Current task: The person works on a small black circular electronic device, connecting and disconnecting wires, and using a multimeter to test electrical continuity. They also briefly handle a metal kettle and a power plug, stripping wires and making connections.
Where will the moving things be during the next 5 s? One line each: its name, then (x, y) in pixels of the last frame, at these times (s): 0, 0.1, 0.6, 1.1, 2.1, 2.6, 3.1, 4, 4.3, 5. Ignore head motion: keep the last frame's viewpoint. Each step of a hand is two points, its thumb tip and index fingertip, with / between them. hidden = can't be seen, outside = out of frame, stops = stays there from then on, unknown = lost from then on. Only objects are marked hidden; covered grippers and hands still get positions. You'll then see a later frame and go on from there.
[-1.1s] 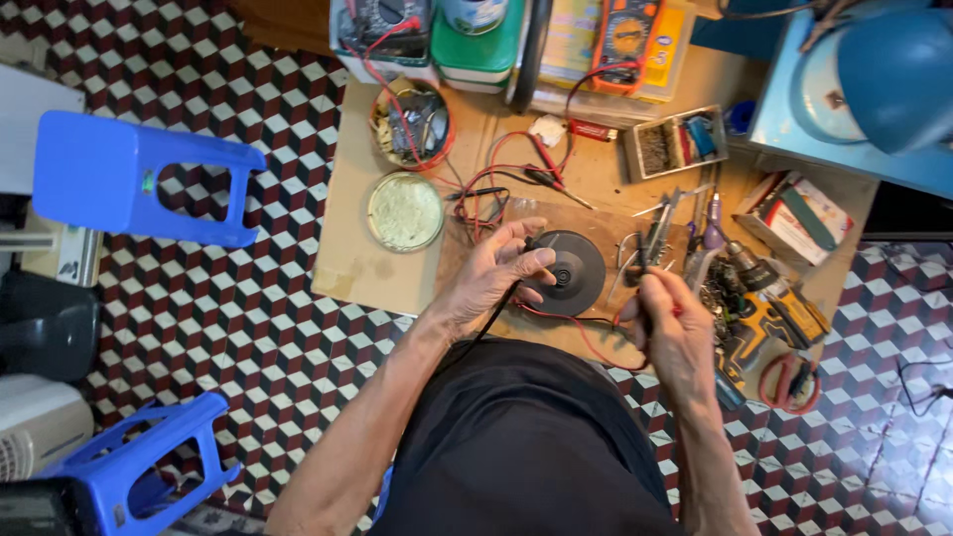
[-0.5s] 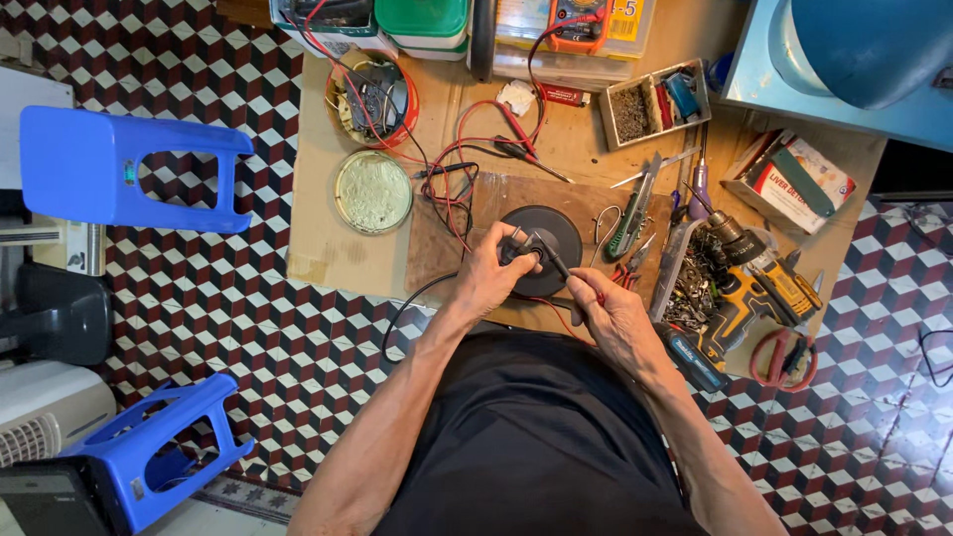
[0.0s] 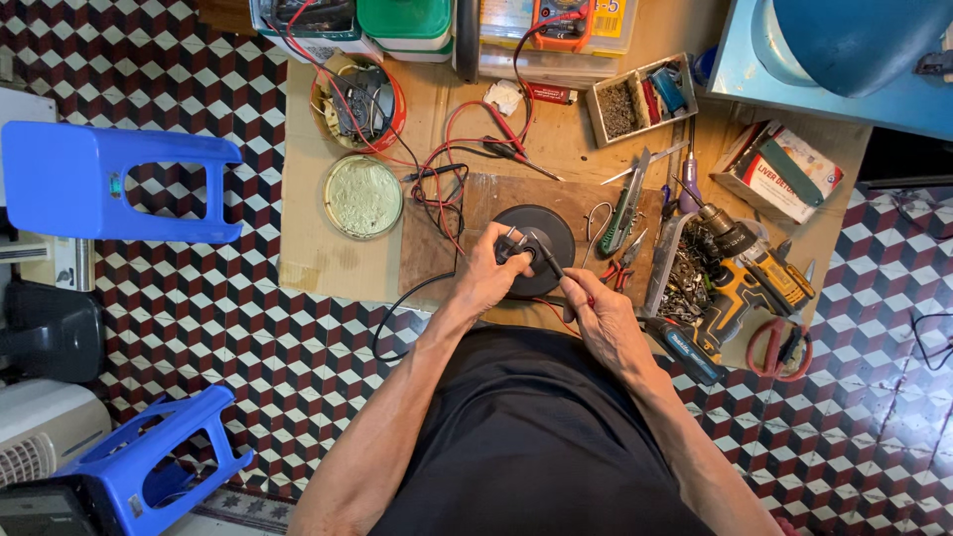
black power plug with cord: (509, 246) (508, 246) (500, 252) (499, 253) (448, 239) (454, 243) (454, 243) (461, 242) stops
black multimeter probe: (551, 261) (542, 261) (533, 276) (529, 282) (477, 299) (466, 305) (465, 304) (471, 300) stops
red multimeter probe: (590, 299) hidden hidden hidden (581, 310) (575, 303) (562, 293) (550, 284) stops
left hand: (526, 256)/(518, 240) (526, 257)/(518, 241) (521, 254)/(512, 244) (521, 257)/(511, 247) (466, 246)/(461, 231) (472, 259)/(470, 243) (472, 257)/(470, 242) (477, 254)/(476, 241) stops
right hand: (565, 283)/(560, 273) (558, 285)/(553, 274) (545, 292)/(541, 284) (541, 292)/(530, 291) (599, 308)/(590, 291) (570, 299)/(583, 281) (550, 279)/(558, 277) (536, 266)/(540, 261) (534, 266)/(539, 262) (539, 272)/(543, 266)

